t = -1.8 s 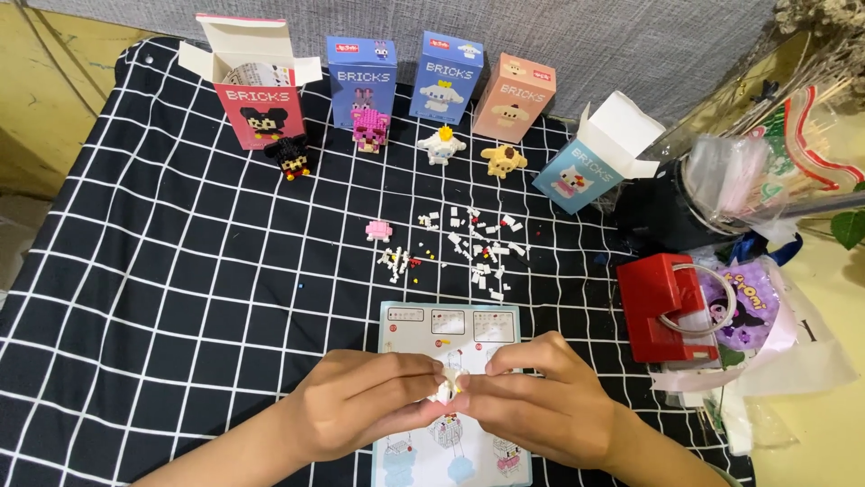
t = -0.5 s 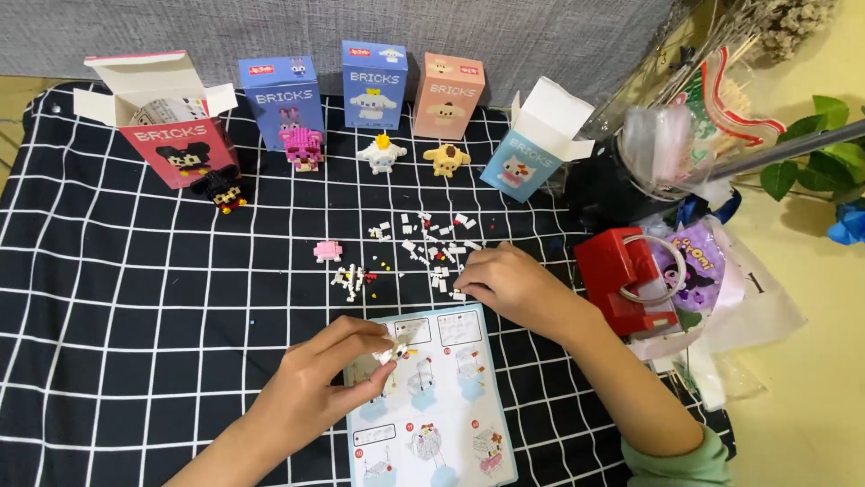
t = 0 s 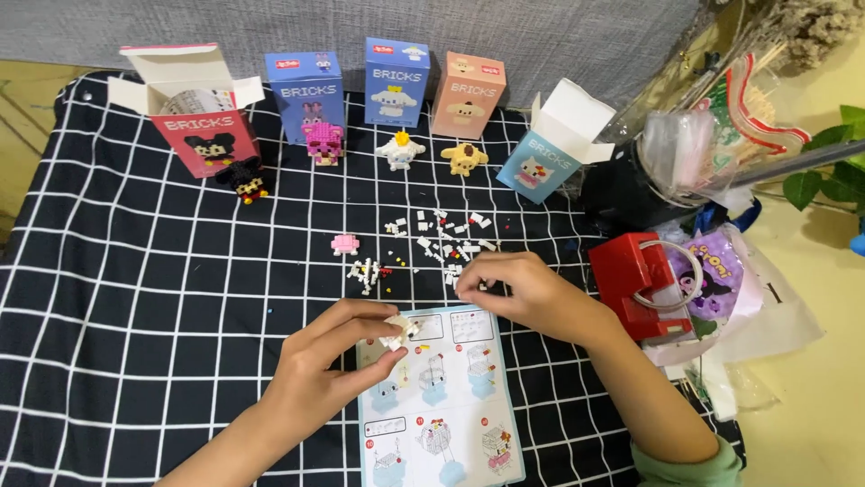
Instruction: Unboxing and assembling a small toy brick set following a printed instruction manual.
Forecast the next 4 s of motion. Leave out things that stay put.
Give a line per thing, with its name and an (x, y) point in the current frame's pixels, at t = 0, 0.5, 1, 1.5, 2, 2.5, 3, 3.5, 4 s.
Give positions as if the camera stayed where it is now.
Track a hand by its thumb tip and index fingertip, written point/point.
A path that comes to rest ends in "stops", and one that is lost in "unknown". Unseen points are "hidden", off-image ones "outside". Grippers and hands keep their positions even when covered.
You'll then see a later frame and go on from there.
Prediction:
partly built white brick figure head: (399, 331) (389, 340) (400, 340) (396, 335) (390, 341) (392, 344) (388, 338) (396, 358) (400, 356)
left hand: (400, 356)/(398, 333) (386, 367)/(391, 359) (413, 382)/(407, 359) (395, 353)/(390, 303) (396, 351)/(389, 314) (399, 353)/(391, 304) (391, 348)/(380, 297) (403, 369)/(396, 328) (406, 367)/(409, 340)
right hand: (463, 300)/(459, 302) (421, 354)/(411, 353) (418, 351)/(423, 325) (414, 348)/(430, 322) (408, 354)/(423, 330) (414, 358)/(424, 332) (413, 353)/(420, 323) (415, 366)/(432, 342) (418, 366)/(429, 329)

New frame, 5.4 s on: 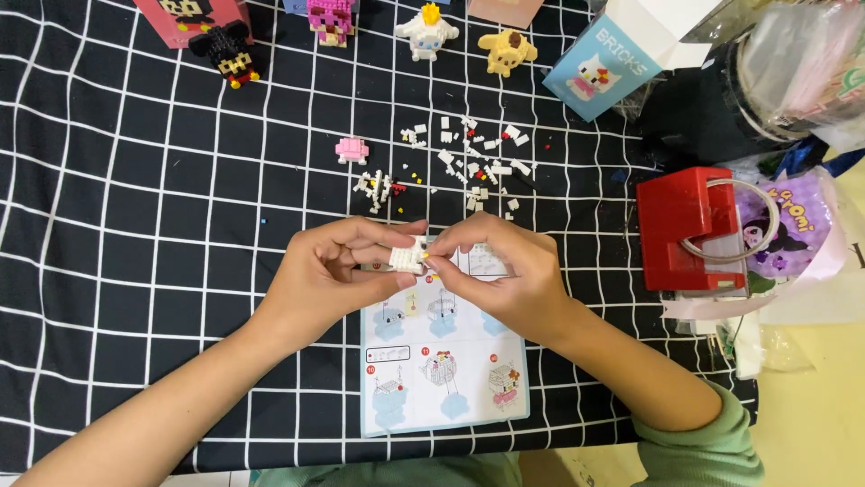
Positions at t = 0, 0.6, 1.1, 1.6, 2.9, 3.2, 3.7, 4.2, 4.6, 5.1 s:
partly built white brick figure head: (409, 257) (412, 258) (410, 258) (420, 268) (424, 278) (426, 295) (422, 289) stops
left hand: (413, 287)/(417, 243) (413, 290)/(418, 260) (415, 290)/(420, 260) (413, 295)/(424, 270) (414, 306)/(426, 263) (421, 321)/(431, 280) (424, 315)/(429, 302) (420, 305)/(425, 293) (414, 300)/(418, 280) (413, 300)/(413, 279)
right hand: (431, 257)/(434, 250) (430, 260)/(426, 259) (430, 261)/(423, 265) (436, 272)/(432, 259) (462, 273)/(456, 272) (523, 170)/(518, 167) (511, 212)/(509, 211) (512, 194)/(510, 196) (507, 207)/(505, 205) (437, 291)/(441, 297)

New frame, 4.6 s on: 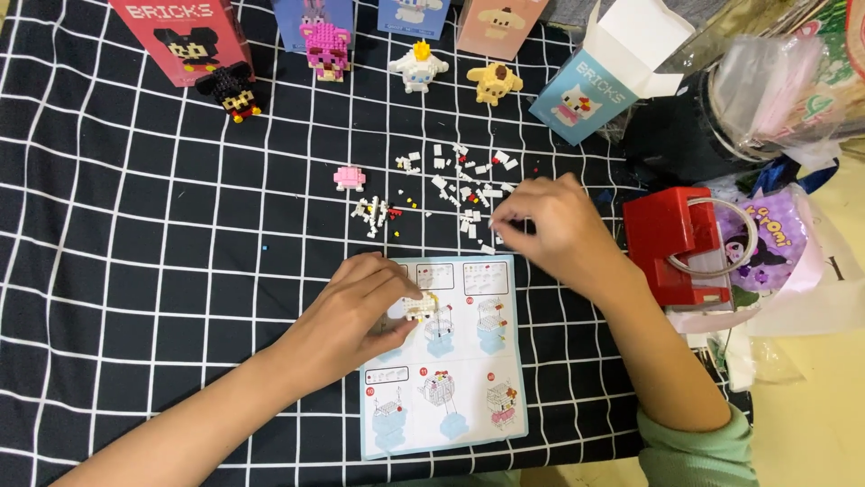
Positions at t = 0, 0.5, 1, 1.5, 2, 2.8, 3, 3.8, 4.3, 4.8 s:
partly built white brick figure head: (418, 307) (416, 307) (406, 310) (396, 308) (412, 310) (417, 303) (420, 305) (436, 297) stops
left hand: (411, 322)/(415, 302) (410, 321)/(410, 302) (409, 324)/(408, 299) (405, 324)/(403, 292) (405, 330)/(407, 288) (404, 322)/(416, 283) (407, 326)/(420, 278) (417, 312)/(424, 290) (413, 312)/(419, 293) (414, 311)/(416, 292)
right hand: (498, 229)/(497, 228) (433, 312)/(438, 319) (427, 306)/(427, 312) (407, 313)/(416, 324) (439, 314)/(433, 310) (441, 319)/(436, 291) (438, 316)/(437, 283) (432, 308)/(434, 281) (429, 307)/(427, 278) (428, 306)/(427, 279)

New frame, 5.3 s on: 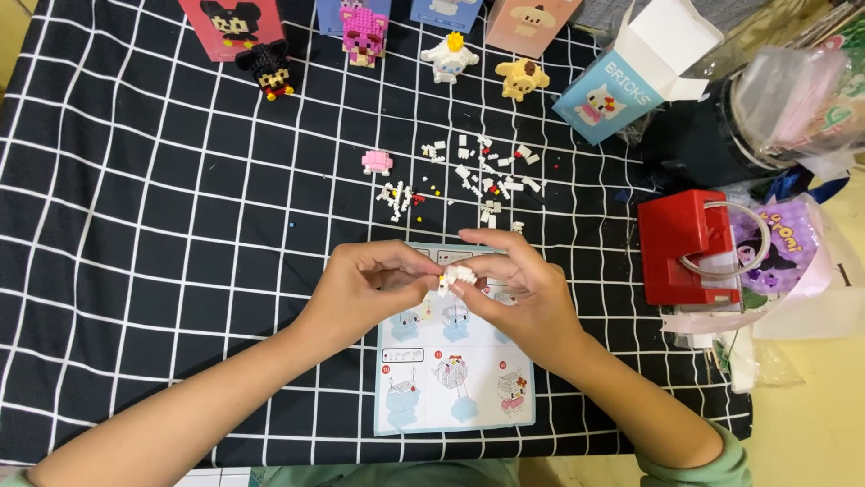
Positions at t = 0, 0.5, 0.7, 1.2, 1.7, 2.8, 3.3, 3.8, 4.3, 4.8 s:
partly built white brick figure head: (457, 277) (457, 278) (455, 278) (453, 279) (446, 266) (455, 278) (455, 290) (448, 282) (449, 286) (444, 295)
left hand: (439, 286)/(447, 269) (440, 287)/(446, 268) (437, 289)/(441, 275) (441, 287)/(442, 281) (432, 275)/(437, 261) (432, 290)/(455, 252) (439, 301)/(438, 285) (441, 299)/(455, 264) (444, 311)/(452, 272) (441, 315)/(446, 280)
right hand: (458, 290)/(460, 239) (472, 291)/(455, 258) (472, 294)/(456, 264) (469, 295)/(454, 265) (456, 277)/(446, 250) outside/(439, 464) (516, 390)/(507, 369) (491, 314)/(488, 300) (492, 302)/(482, 291) (492, 301)/(485, 297)

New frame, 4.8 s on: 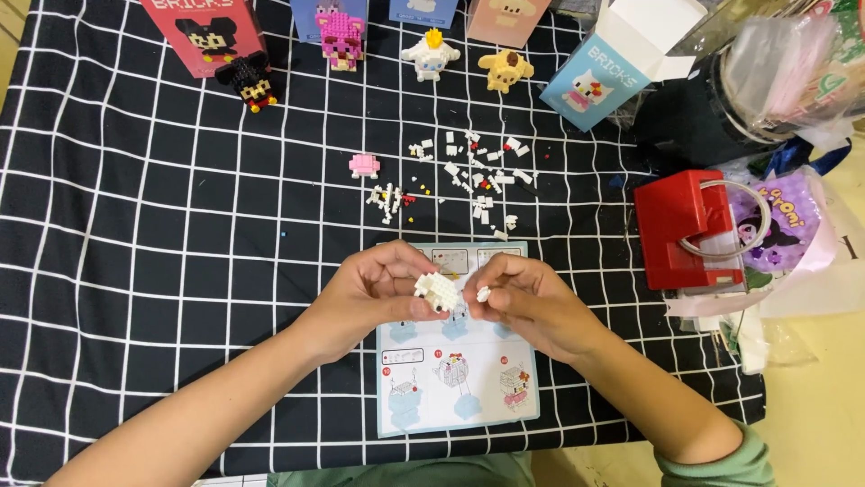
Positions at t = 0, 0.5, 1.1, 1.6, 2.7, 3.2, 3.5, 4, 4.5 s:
partly built white brick figure head: (437, 291) (442, 291) (450, 304) (452, 305) (446, 292) (448, 291) (450, 297) (451, 314) (453, 333)
small white brick: (482, 294) (474, 297) (463, 316) hidden hidden hidden hidden hidden hidden
left hand: (434, 311)/(439, 276) (439, 308)/(445, 275) (448, 328)/(457, 283) (451, 331)/(456, 285) (452, 317)/(447, 280) (445, 302)/(442, 285) (447, 307)/(443, 290) (457, 331)/(461, 302) (458, 350)/(459, 331)
right hand: (485, 294)/(479, 290) (478, 303)/(473, 289) (474, 318)/(466, 314) (474, 328)/(472, 327) (469, 312)/(464, 308) (458, 319)/(462, 286) (453, 320)/(464, 292) (474, 331)/(471, 302) (477, 340)/(467, 316)

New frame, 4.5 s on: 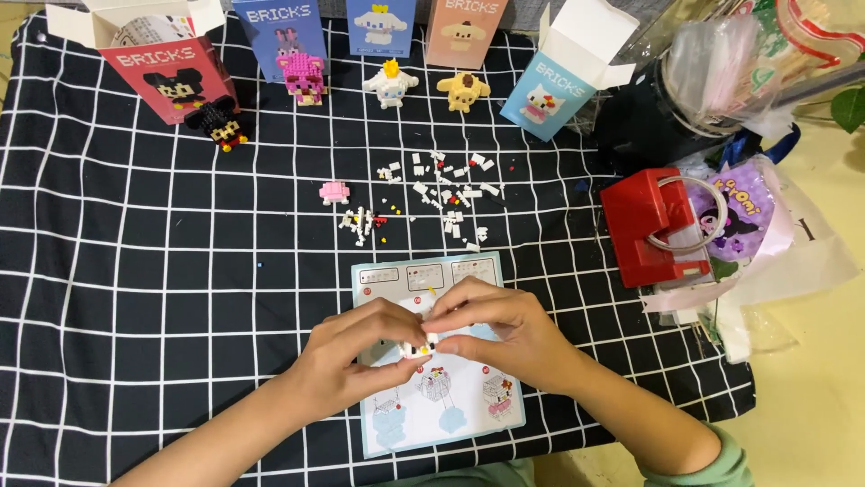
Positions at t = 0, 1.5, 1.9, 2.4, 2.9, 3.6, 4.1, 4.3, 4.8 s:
partly built white brick figure head: (418, 346) (421, 370) (421, 366) (424, 372) (440, 370) (434, 372) (441, 351) (421, 337) (387, 296)
left hand: (425, 363)/(422, 344) (429, 388)/(430, 370) (430, 382)/(427, 370) (423, 390)/(434, 370) (424, 396)/(427, 387) (422, 419)/(433, 392) (427, 369)/(436, 355) (433, 359)/(437, 313) (398, 311)/(402, 282)
right hand: (443, 352)/(429, 329) (452, 374)/(437, 366) (456, 368)/(442, 367) (458, 373)/(446, 371) (451, 380)/(450, 362) (467, 391)/(449, 382) (453, 368)/(447, 340) (470, 337)/(457, 307) (432, 368)/(426, 364)

